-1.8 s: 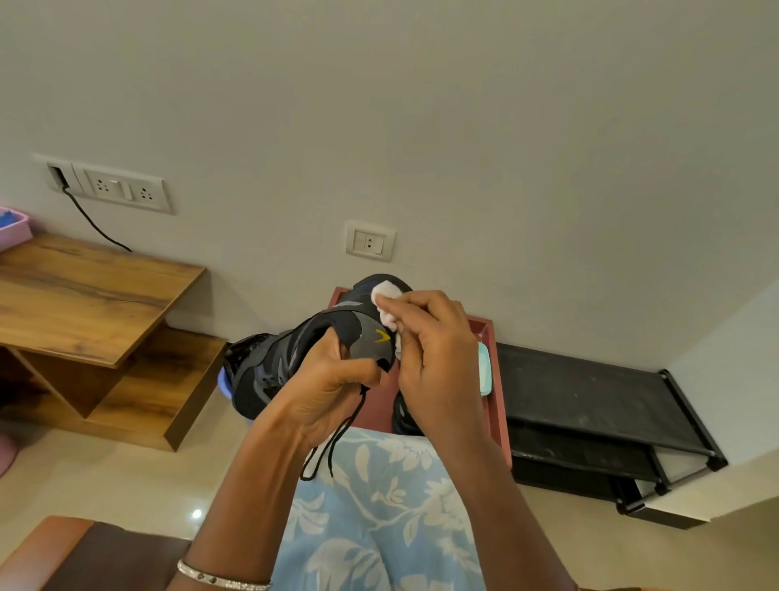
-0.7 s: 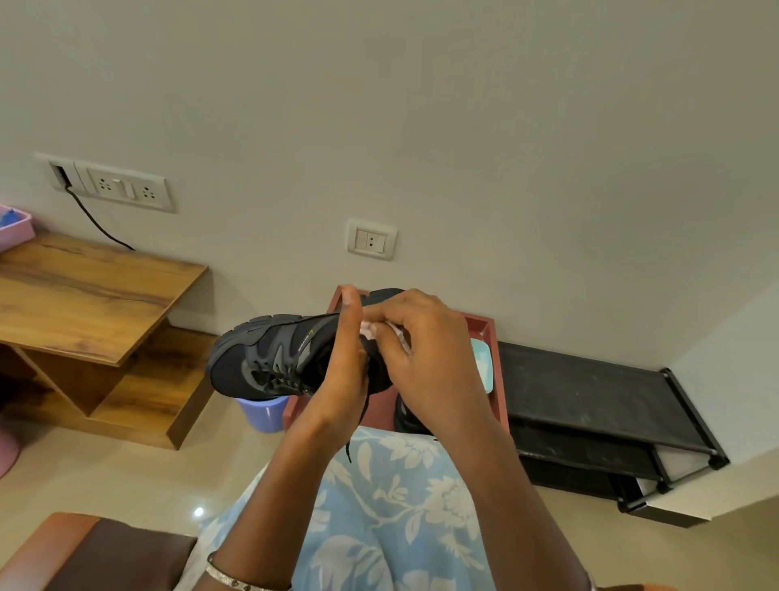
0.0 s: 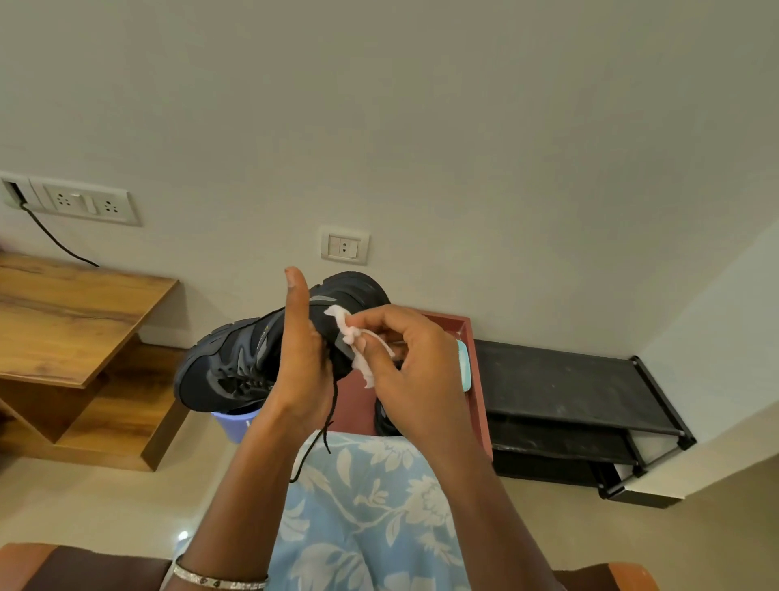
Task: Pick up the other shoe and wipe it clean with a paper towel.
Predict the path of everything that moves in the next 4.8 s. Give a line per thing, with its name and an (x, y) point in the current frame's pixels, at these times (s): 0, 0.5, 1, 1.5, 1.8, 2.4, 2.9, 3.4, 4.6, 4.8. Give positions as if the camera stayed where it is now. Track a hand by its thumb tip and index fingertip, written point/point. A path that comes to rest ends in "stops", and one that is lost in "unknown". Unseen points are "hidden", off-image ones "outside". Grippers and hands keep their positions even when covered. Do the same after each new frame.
black sneaker: (274, 344) (294, 346) (289, 346) (313, 339) (323, 339) (329, 333) (324, 339) (327, 339) (305, 347) (323, 338)
white paper towel: (354, 341) (335, 360) (355, 348) (355, 357) (355, 326) (347, 305) (353, 316) (373, 341) (367, 317) (377, 343)
left hand: (298, 273)/(371, 316) (308, 280)/(372, 347) (309, 277)/(384, 325) (300, 279)/(384, 322) (299, 282)/(378, 306) (299, 280)/(376, 295) (320, 286)/(389, 307) (313, 289)/(390, 311) (364, 291)/(409, 311) (343, 285)/(402, 315)
right hand: (360, 333)/(351, 319) (350, 343)/(342, 332) (372, 338)/(367, 323) (378, 360)/(379, 339) (382, 331)/(377, 304) (383, 319)/(367, 295) (377, 322)/(359, 306) (392, 359)/(390, 331) (393, 314)/(362, 299) (399, 358)/(390, 331)

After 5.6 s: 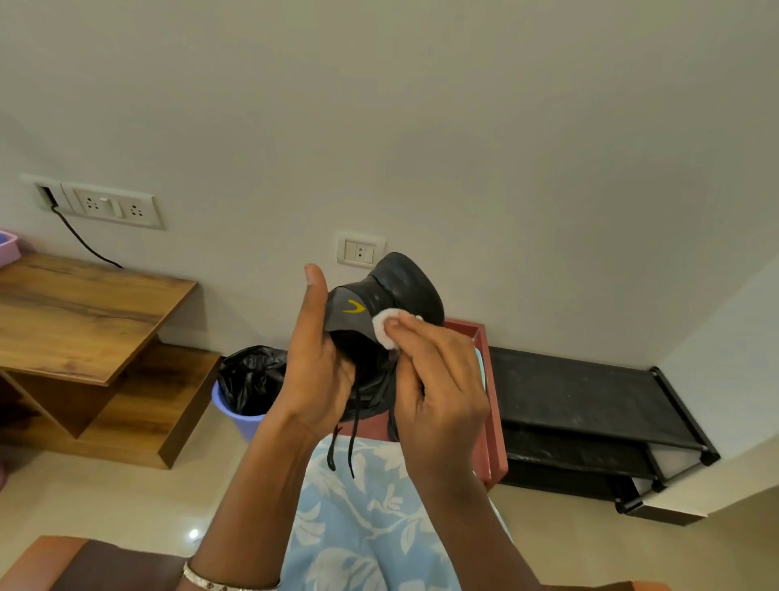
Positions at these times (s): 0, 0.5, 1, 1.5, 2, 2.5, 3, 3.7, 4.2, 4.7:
black sneaker: (375, 329) (373, 333) (373, 340) (372, 339) (374, 349) (374, 353) (371, 348) (374, 346) stops
white paper towel: (386, 327) (392, 339) (390, 332) (385, 324) (398, 328) (397, 280) (397, 290) (402, 294) (413, 331) (409, 320)
left hand: (316, 275)/(402, 291) (309, 278)/(391, 289) (313, 295)/(388, 296) (315, 293)/(384, 298) (297, 284)/(374, 292) (287, 276)/(367, 283) (292, 280)/(364, 282) (306, 281)/(373, 285) (287, 262)/(362, 267) (356, 298)/(374, 271)
right hand: (409, 339)/(405, 322) (406, 349)/(405, 329) (411, 343)/(400, 327) (412, 341)/(400, 323) (428, 342)/(409, 325) (431, 300)/(411, 284) (426, 307)/(412, 285) (432, 304)/(417, 281) (426, 347)/(429, 334) (422, 345)/(421, 326)

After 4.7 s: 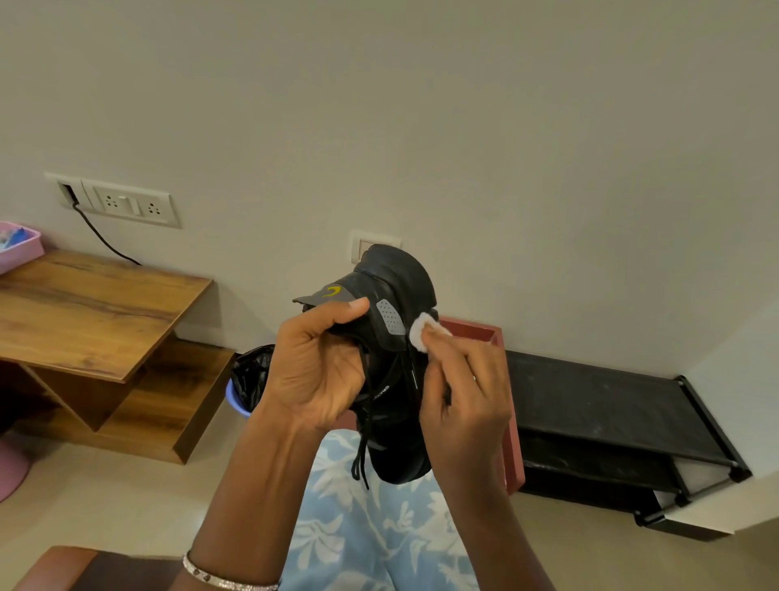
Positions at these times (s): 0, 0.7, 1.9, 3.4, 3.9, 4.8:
black sneaker: (387, 353) (375, 345) (375, 337) (364, 334) (371, 346) (343, 326)
white paper towel: (425, 330) (405, 356) (401, 328) (380, 342) (407, 348) (378, 343)
left hand: (371, 308)/(390, 278) (343, 282)/(365, 273) (345, 301)/(392, 294) (307, 298)/(383, 300) (366, 347)/(376, 302) (299, 294)/(336, 278)
right hand: (439, 357)/(438, 337) (412, 373)/(410, 355) (411, 341)/(405, 328) (374, 356)/(378, 335) (407, 365)/(407, 349) (377, 356)/(378, 334)

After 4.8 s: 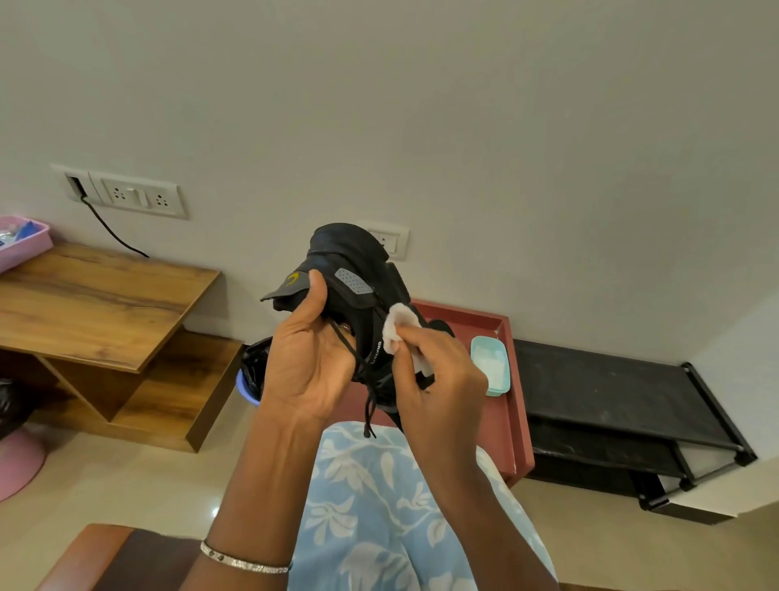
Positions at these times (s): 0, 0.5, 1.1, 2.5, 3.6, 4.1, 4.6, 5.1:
black sneaker: (365, 312) (363, 315) (373, 308) (376, 303) (387, 310) (380, 315) (398, 332) (399, 356)
white paper towel: (400, 328) (411, 340) (397, 328) (409, 301) (419, 281) (413, 314) (472, 365) (483, 382)
left hand: (322, 280)/(357, 265) (315, 287)/(350, 272) (315, 286)/(351, 271) (332, 280)/(377, 268) (357, 292)/(391, 283) (332, 288)/(374, 277) (345, 271)/(374, 268) (435, 336)/(408, 344)
right hand: (399, 341)/(401, 319) (414, 359)/(413, 337) (411, 345)/(406, 328) (419, 320)/(417, 310) (441, 306)/(436, 295) (430, 331)/(421, 312) (479, 370)/(483, 354) (498, 369)/(501, 363)

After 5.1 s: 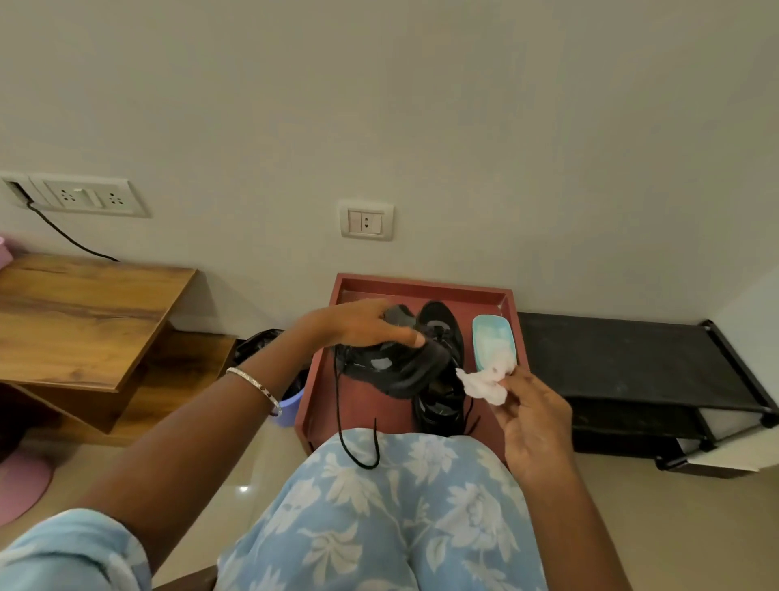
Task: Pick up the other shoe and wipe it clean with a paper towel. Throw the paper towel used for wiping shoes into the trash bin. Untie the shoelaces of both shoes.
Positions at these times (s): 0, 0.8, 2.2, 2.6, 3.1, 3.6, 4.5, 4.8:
white paper towel: (484, 383) (418, 395) (281, 348) stops
left hand: (425, 340)/(396, 351) (390, 402)/(390, 382) (242, 360)/(249, 353) (255, 371)/(261, 365) (310, 338)/(315, 333) (404, 361)/(408, 358) (449, 349)/(450, 356) (421, 373)/(428, 380)
right hand: (500, 371)/(503, 362) (428, 390)/(423, 378) (283, 343)/(277, 341) (284, 350)/(273, 345) (352, 338)/(343, 332) (465, 380)/(468, 371) (458, 348)/(456, 346) (525, 368)/(524, 365)

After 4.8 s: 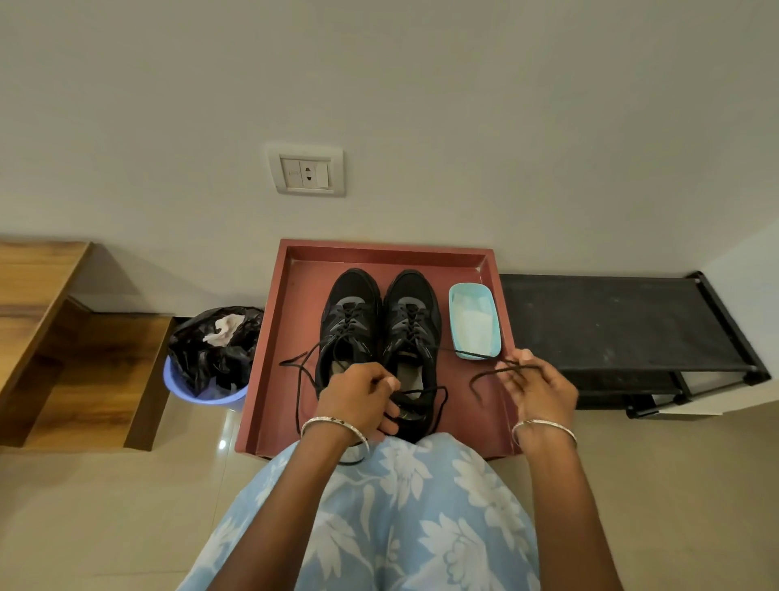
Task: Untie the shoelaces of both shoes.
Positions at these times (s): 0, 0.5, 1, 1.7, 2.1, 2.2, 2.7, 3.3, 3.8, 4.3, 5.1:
black sneaker: (411, 351) (411, 351) (414, 348) (398, 336) stops
left hand: (389, 379)/(399, 387) (400, 347)/(397, 334) (396, 355)/(385, 341) (377, 307)/(379, 324) (388, 311)/(391, 305) (390, 313)/(393, 307) (394, 310)/(399, 306) (391, 305)/(396, 305) (399, 333)/(385, 291) (403, 334)/(384, 296) (393, 316)/(398, 315)
right hand: (518, 358)/(517, 355) (435, 343)/(429, 334) (418, 334)/(414, 331) (419, 312)/(414, 310) (412, 311)/(409, 307) (413, 310)/(412, 309) (415, 302)/(415, 304) (406, 318)/(404, 311) (421, 302)/(417, 305) (417, 310)/(414, 309) (418, 311)/(415, 311)

